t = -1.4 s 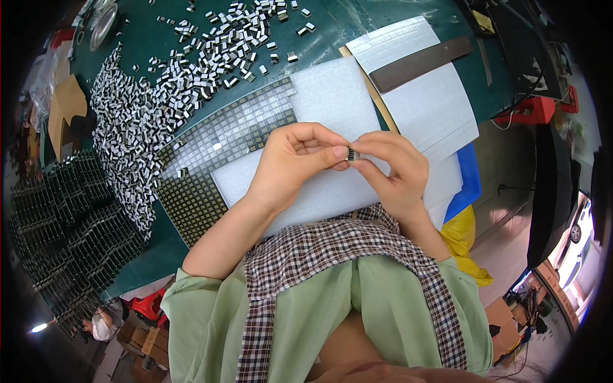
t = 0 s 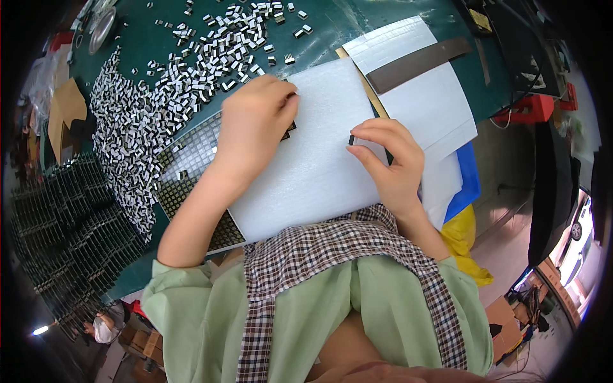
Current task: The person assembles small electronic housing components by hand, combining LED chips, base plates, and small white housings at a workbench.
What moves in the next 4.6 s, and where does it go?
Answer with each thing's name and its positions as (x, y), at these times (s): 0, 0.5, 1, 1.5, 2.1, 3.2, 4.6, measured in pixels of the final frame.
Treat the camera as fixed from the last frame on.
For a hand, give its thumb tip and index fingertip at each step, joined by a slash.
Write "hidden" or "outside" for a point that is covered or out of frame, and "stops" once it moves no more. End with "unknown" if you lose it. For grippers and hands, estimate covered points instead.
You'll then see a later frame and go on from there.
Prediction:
small white and black housing with pins: (351, 140) (346, 149) (345, 143) (354, 143) (325, 94) stops
small white and black housing with pins: hidden hidden hidden hidden (228, 38) (345, 153) (348, 164)
small dark square LED chip: (290, 95) (342, 147) hidden hidden hidden hidden hidden
left hand: (290, 108)/(291, 97) (336, 142)/(345, 139) (337, 139)/(341, 125) (346, 140)/(347, 125) (232, 41)/(224, 35) (334, 156)/(341, 144) (339, 168)/(342, 150)
right hand: (353, 147)/(356, 131) (349, 155)/(352, 138) (349, 153)/(354, 133) (353, 150)/(358, 129) (351, 143)/(349, 125) (349, 161)/(355, 146) (351, 163)/(356, 155)

